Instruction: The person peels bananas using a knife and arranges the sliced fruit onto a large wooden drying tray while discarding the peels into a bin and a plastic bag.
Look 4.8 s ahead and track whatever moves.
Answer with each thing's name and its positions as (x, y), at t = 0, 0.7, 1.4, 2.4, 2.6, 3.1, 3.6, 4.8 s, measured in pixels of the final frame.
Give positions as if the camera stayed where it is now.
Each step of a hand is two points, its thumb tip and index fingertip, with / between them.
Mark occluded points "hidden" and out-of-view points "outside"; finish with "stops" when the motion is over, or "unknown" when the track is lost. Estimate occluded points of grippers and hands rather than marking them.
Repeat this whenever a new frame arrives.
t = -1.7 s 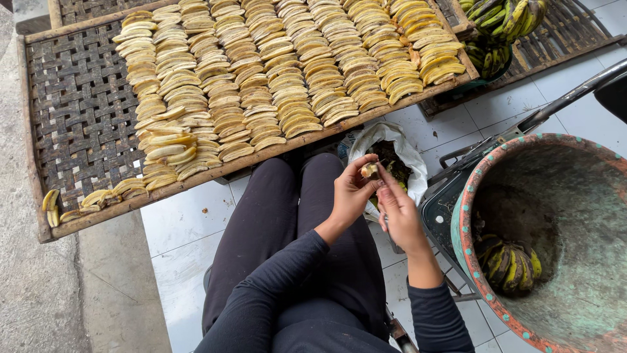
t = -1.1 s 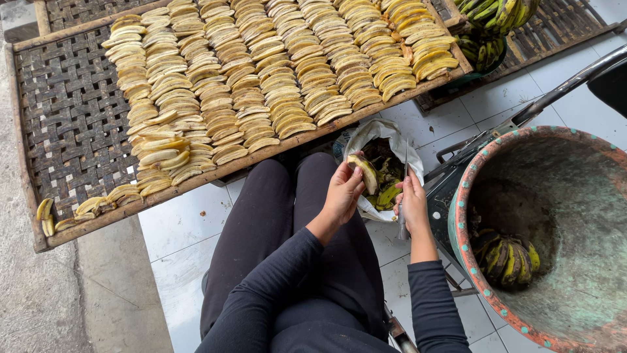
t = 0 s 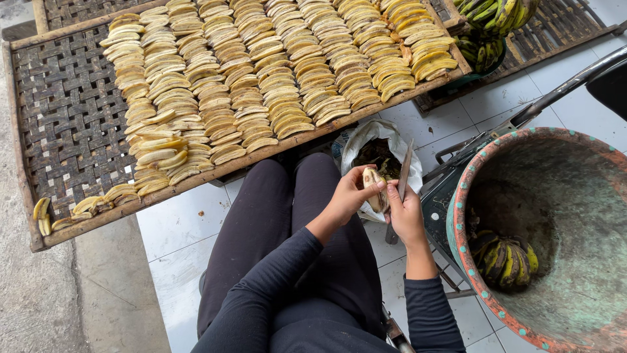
metal knife: (401, 188) (437, 177) (356, 191) hidden hidden (385, 182) (524, 234) (489, 218)
small banana: (373, 187) (355, 180) (345, 169) (366, 193) (369, 197) (368, 179) (234, 137) (198, 125)
left hand: (380, 183)/(376, 167) (352, 166)/(368, 160) (337, 145)/(351, 141) (353, 164)/(369, 161) (358, 167)/(375, 164) (379, 181)/(381, 181) (253, 139)/(247, 127) (390, 184)/(387, 174)
right hand: (390, 186)/(383, 188) (422, 173)/(414, 172) (368, 211)/(357, 185) (371, 205)/(370, 178) (372, 203)/(372, 177) (387, 200)/(408, 172) (567, 215)/(557, 210) (506, 241)/(503, 220)

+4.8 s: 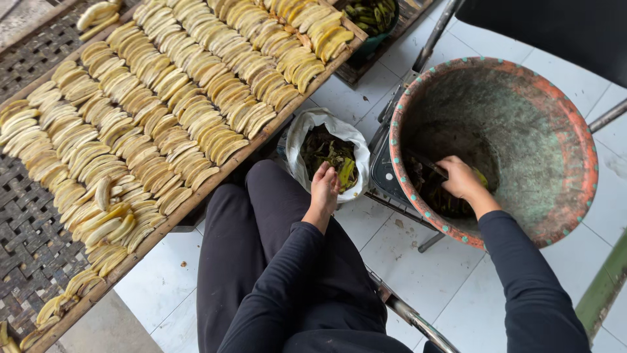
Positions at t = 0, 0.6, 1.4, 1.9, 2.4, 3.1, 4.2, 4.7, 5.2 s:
metal knife: (427, 165) (455, 203) (507, 207) (497, 153) (485, 157) (476, 167) (328, 159) (379, 112) (373, 126)
small banana: hidden hidden hidden hidden hidden (449, 173) (319, 147) (338, 175) (324, 154)
bunch of blackened green bananas: (454, 191) (455, 186) (471, 159) (464, 151) (463, 163) hidden (457, 192) stops
left hand: (331, 169)/(327, 161) (347, 175)/(343, 167) (454, 178)/(448, 105) (464, 168)/(460, 138) (470, 154)/(464, 146) (439, 173)/(445, 154) (328, 146)/(327, 144) (332, 183)/(345, 170) (320, 148)/(328, 142)
right hand: (448, 180)/(439, 162) (423, 183)/(425, 172) (487, 177)/(477, 157) (486, 172)/(526, 140) (482, 170)/(491, 152) (459, 169)/(458, 155) (342, 175)/(342, 149) (384, 132)/(382, 124) (336, 153)/(338, 143)

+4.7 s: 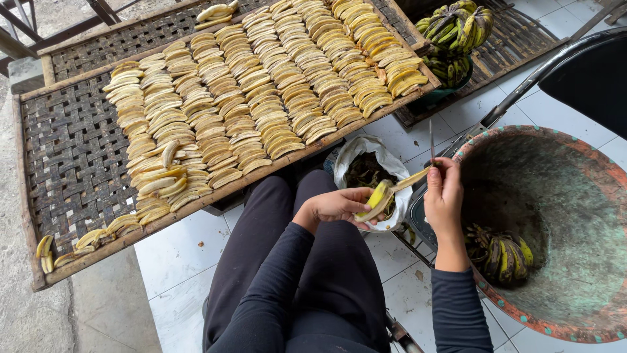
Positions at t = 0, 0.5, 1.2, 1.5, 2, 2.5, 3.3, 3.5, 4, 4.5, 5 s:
metal knife: (432, 152) (423, 163) (411, 178) (417, 177) (416, 170) (415, 161) (349, 203) (352, 204) (429, 214) (506, 224) (582, 235)
small banana: (375, 200) (367, 178) (380, 179) (383, 181) (368, 176) (358, 185) (337, 172) (341, 173) (365, 191) (351, 188) (180, 158)
left hand: (368, 206)/(383, 198) (365, 171)/(373, 169) (374, 178)/(377, 164) (372, 177)/(376, 161) (360, 164)/(361, 149) (351, 163)/(370, 161) (311, 149)/(331, 138) (317, 150)/(338, 143) (344, 160)/(369, 156) (353, 165)/(357, 166) (196, 134)/(175, 156)
right hand: (432, 171)/(432, 164) (380, 179)/(383, 171) (401, 175)/(395, 178) (406, 175)/(399, 177) (372, 191)/(378, 178) (409, 169)/(410, 169) (357, 216)/(351, 191) (359, 215)/(354, 189) (371, 206)/(369, 179) (386, 195)/(385, 166) (566, 236)/(580, 219)

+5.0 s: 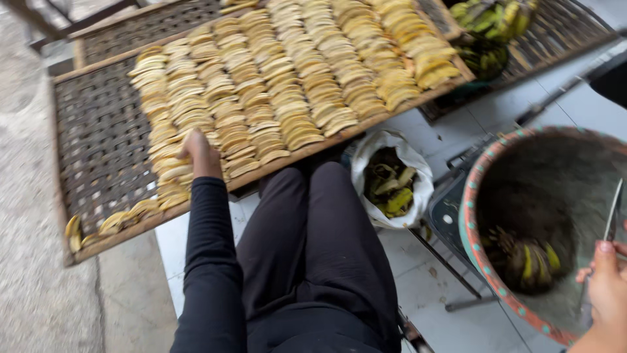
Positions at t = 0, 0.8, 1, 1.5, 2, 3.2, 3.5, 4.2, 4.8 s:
metal knife: (609, 230) outside outside outside outside (393, 164) (454, 164) (365, 174) (516, 181)
small banana: hidden hidden hidden hidden hidden hidden (317, 163) (340, 163) (409, 196)
bunch of blackened green bananas: (515, 258) (515, 258) (515, 258) (515, 258) (549, 215) (358, 172) (435, 172) (367, 190) (506, 212)
left hand: (200, 123)/(179, 145) (496, 229)/(503, 210) (496, 222)/(503, 205) (476, 212)/(493, 196) (521, 224)/(533, 192) (360, 186)/(347, 147) (331, 172)/(316, 154) (353, 161)/(356, 161) (412, 194)/(410, 182)
right hand: (590, 231)/(608, 213) outside outside outside (616, 260)/outside (388, 153)/(383, 158) (460, 167)/(444, 158) (354, 185)/(357, 164) (496, 219)/(511, 199)

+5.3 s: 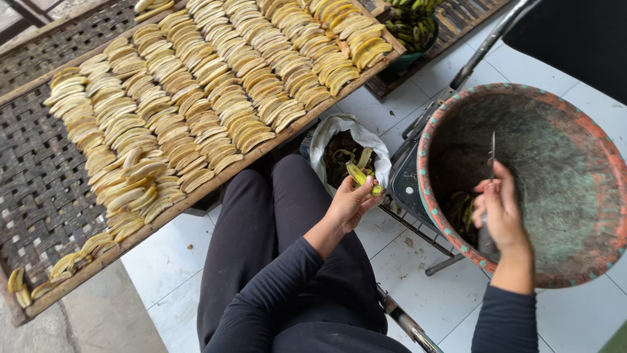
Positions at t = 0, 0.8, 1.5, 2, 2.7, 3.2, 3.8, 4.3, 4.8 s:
metal knife: (491, 186) (358, 172) (382, 124) (327, 182) (364, 184) (318, 182) (370, 190) (369, 174) (378, 167)
small banana: (362, 178) (346, 176) (337, 190) (328, 171) (325, 174) (327, 173) (316, 164) (337, 172) (351, 176)
left hand: (369, 177)/(370, 174) (351, 178)/(353, 162) (336, 189)/(347, 188) (329, 177)/(324, 155) (328, 176)/(314, 153) (325, 181)/(318, 158) (314, 164)/(305, 148) (338, 172)/(333, 163) (338, 172)/(348, 166)
right hand: (490, 185)/(493, 163) (369, 190)/(362, 184) (383, 144)/(386, 125) (340, 198)/(334, 171) (370, 172)/(354, 157) (332, 198)/(323, 176) (367, 172)/(364, 163) (358, 173)/(355, 161) (367, 166)/(360, 171)

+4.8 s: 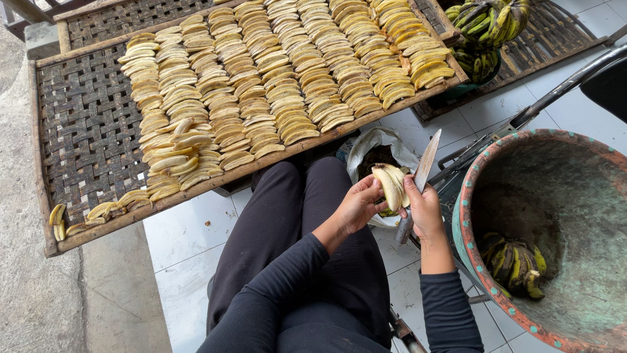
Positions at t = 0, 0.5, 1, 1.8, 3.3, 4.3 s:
metal knife: (419, 182) (419, 184) (425, 164) (366, 205) (395, 173) (531, 235)
small banana: (389, 185) (388, 186) (370, 179) (358, 173) (356, 181) (221, 147)
left hand: (377, 178)/(387, 175) (373, 179)/(377, 163) (355, 168)/(361, 152) (340, 148)/(357, 140) (372, 176)/(373, 172) (299, 118)/(295, 103)
right hand: (408, 179)/(400, 183) (408, 178)/(402, 180) (415, 173)/(412, 179) (379, 224)/(375, 193) (397, 195)/(413, 167) (521, 261)/(537, 256)

